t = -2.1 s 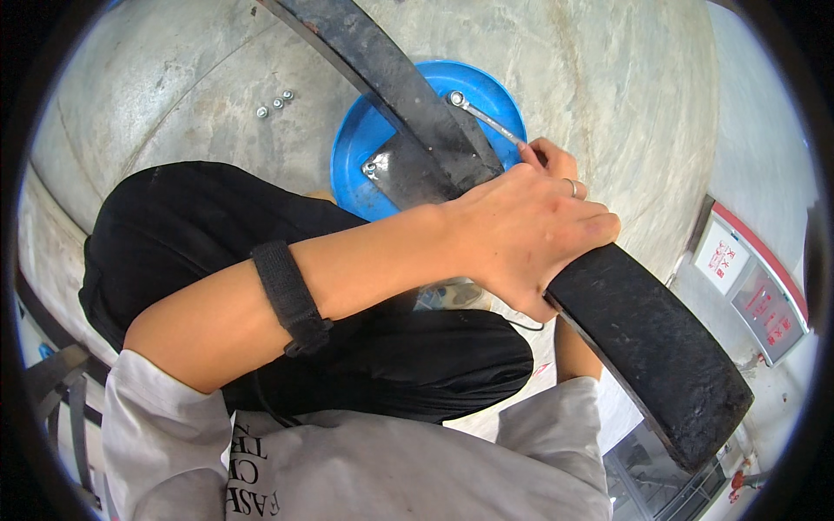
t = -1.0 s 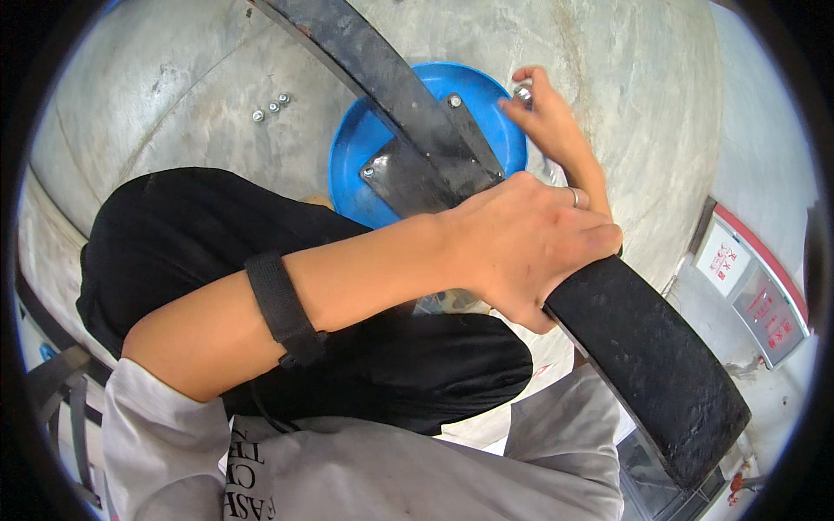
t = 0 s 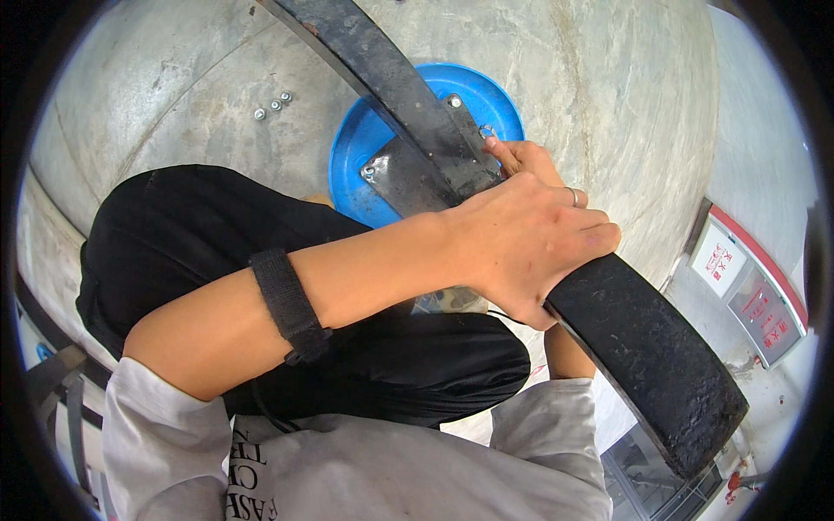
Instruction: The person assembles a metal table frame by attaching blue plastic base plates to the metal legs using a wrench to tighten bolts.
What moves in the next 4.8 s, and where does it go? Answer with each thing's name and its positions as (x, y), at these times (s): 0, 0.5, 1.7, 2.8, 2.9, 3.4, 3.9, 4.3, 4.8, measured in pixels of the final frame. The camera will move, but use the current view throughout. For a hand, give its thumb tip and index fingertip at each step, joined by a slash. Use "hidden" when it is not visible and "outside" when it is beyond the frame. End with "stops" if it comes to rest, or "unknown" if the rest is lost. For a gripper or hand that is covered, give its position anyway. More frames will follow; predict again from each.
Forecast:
silver combination wrench: (493, 141) (493, 128) (510, 104) (486, 132) (487, 129) (508, 74) (493, 117) (484, 124) (507, 77)
right hand: (494, 153)/(501, 169) (494, 136)/(491, 131) (492, 104)/(492, 97) (484, 131)/(480, 131) (487, 125)/(483, 128) (493, 85)/(493, 79) (493, 118)/(492, 124) (478, 120)/(479, 127) (511, 74)/(508, 80)

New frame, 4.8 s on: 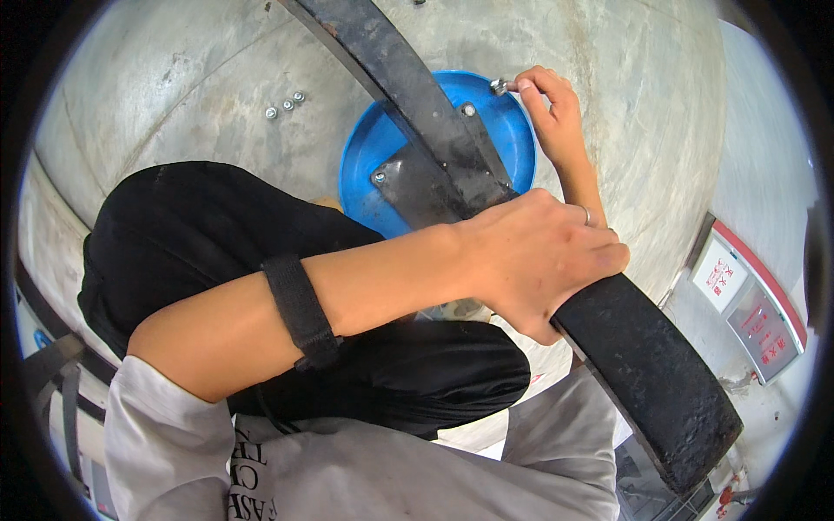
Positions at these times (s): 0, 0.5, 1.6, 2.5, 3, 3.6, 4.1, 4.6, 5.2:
silver combination wrench: (517, 87) (486, 138) (486, 136) (501, 129) (495, 131) (495, 121) (520, 117) (484, 136) (523, 80)
right hand: (521, 85)/(518, 90) (487, 135)/(490, 141) (486, 133)/(487, 145) (506, 126)/(509, 130) (489, 126)/(491, 143) (489, 121)/(500, 141) (517, 121)/(516, 130) (482, 133)/(481, 153) (497, 90)/(510, 84)

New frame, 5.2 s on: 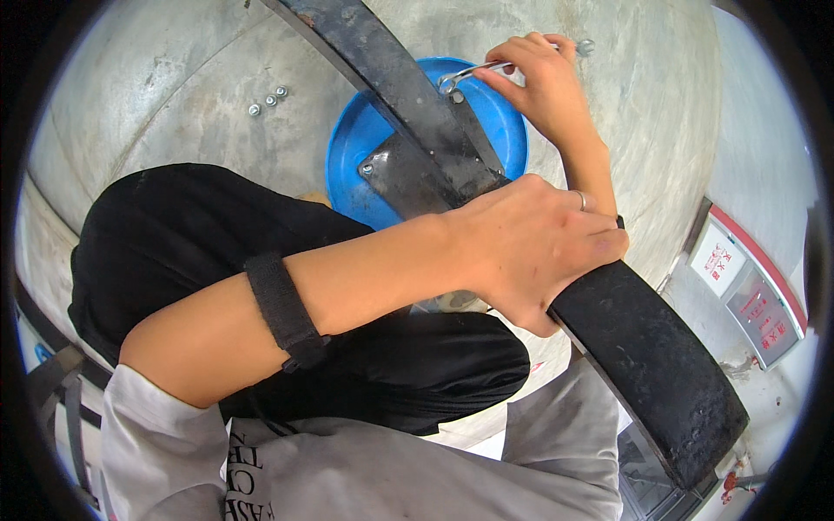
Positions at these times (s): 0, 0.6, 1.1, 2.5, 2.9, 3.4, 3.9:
silver combination wrench: (512, 64) (472, 123) (519, 78) (434, 75) (523, 100) (626, 407) (632, 445)
left hand: (552, 304)/(590, 248) (541, 303)/(593, 251) (548, 308)/(587, 254) (545, 309)/(588, 251) (541, 311)/(593, 257) (501, 431)/(532, 419) (535, 504)/(572, 500)
right hand: (485, 75)/(499, 69) (470, 121)/(467, 136) (496, 88)/(504, 76) (428, 89)/(440, 76) (509, 108)/(514, 104) (609, 396)/(610, 393) (623, 443)/(628, 438)

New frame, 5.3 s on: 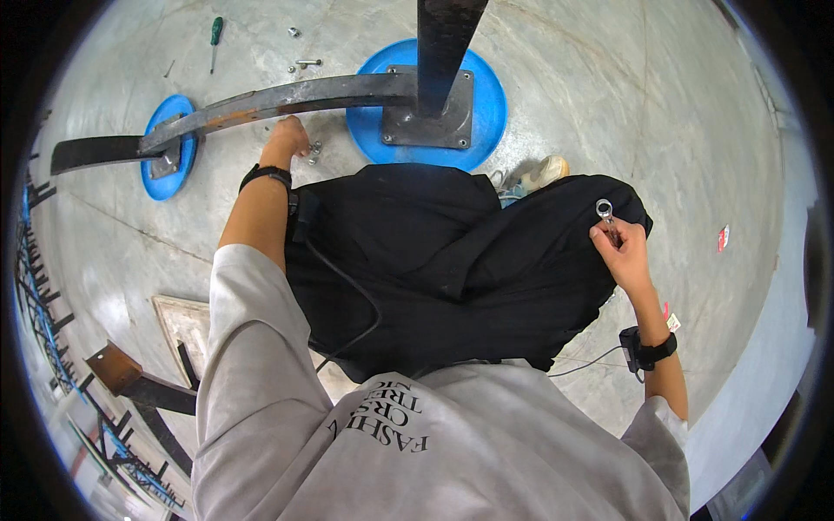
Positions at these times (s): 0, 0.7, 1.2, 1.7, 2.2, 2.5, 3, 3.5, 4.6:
silver combination wrench: (612, 232) (609, 165) (490, 99) (556, 60) (661, 42) (699, 87) (708, 111) (708, 125) (647, 208)
black metal table frame: (274, 102) (299, 98) (355, 74) (374, 66) (305, 71) (364, 82) (392, 77) (380, 62) (501, 48)
round blue plastic plate: (426, 109) (426, 109) (419, 113) (482, 45) outside stops
round blue plastic plate: (169, 147) (181, 145) (204, 122) (222, 105) (176, 107) (215, 106) (219, 99) (218, 91) (329, 53)
left hand: (303, 153)/(300, 146) (452, 70)/(420, 30) (419, 35)/(397, 4) (415, 51)/(398, 18) (524, 53)/(495, 5) (611, 115)/(604, 60) (157, 74)/(121, 119) (160, 72)/(147, 79) outside
right hand: (596, 232)/(600, 238) (590, 177)/(593, 184) (492, 111)/(494, 108) (548, 67)/(548, 74) (654, 2)/outside (722, 55)/(692, 33) (696, 89)/(708, 59) (695, 96)/(709, 75) (636, 208)/(638, 205)

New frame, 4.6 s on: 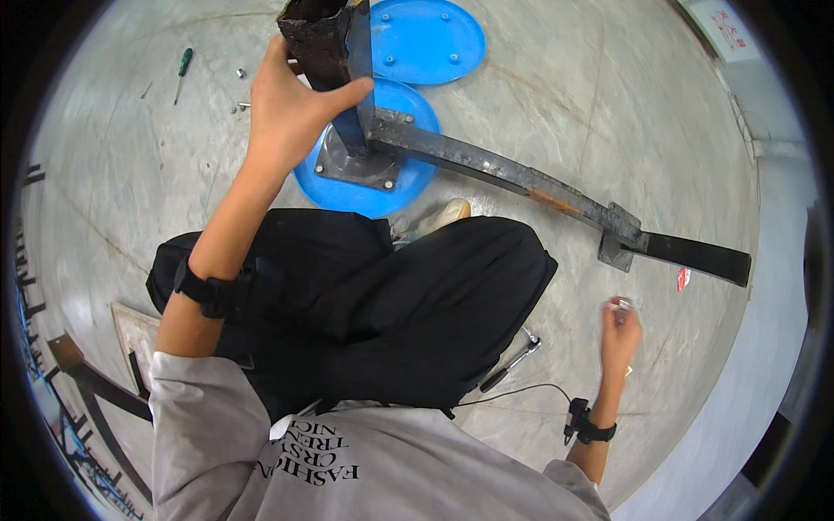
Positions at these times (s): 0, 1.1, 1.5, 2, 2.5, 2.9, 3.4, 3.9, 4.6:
silver combination wrench: (623, 306) (337, 206) (319, 211) (317, 212) (325, 210) (330, 206) stops
black metal table frame: (521, 180) (499, 175) (499, 175) (499, 175) (499, 175) (499, 175) (479, 177) (489, 176) (507, 178)
round blue plastic plate: (365, 150) (337, 150) (337, 150) (337, 150) (337, 150) (337, 150) (291, 166) (285, 167) (317, 160)
left hand: (359, 85)/(319, 49) (310, 208)/(317, 200) (307, 213)/(314, 196) (314, 213)/(313, 187) (316, 213)/(318, 186) (313, 215)/(315, 183) (253, 54)/outside (327, 43)/outside (340, 106)/(325, 76)
right hand: (613, 307)/(615, 303) (343, 213)/(337, 220) (326, 214)/(323, 225) (319, 209)/(313, 221) (322, 204)/(321, 220) (327, 202)/(333, 221) (346, 235)/(362, 196) (344, 232)/(384, 183) (341, 233)/(380, 186)

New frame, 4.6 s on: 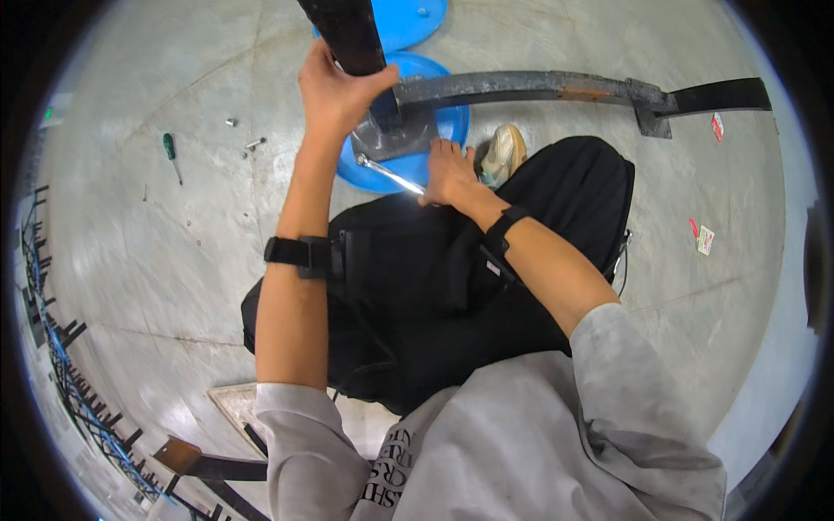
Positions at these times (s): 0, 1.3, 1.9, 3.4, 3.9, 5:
silver combination wrench: (396, 178) (389, 176) (390, 182) (394, 173) (401, 161) (392, 152)
black metal table frame: (550, 86) (554, 86) (542, 88) (540, 99) (540, 94) (522, 92)
left hand: (393, 70)/(361, 53) (416, 203)/(414, 194) (439, 208)/(479, 188) (449, 152)/(443, 151) (452, 148)/(453, 143) (451, 137)/(451, 136)
right hand: (424, 201)/(438, 144) (426, 206)/(433, 157) (461, 122)/(465, 79) (434, 123)/(455, 93) (449, 108)/(454, 75) (441, 130)/(439, 105)

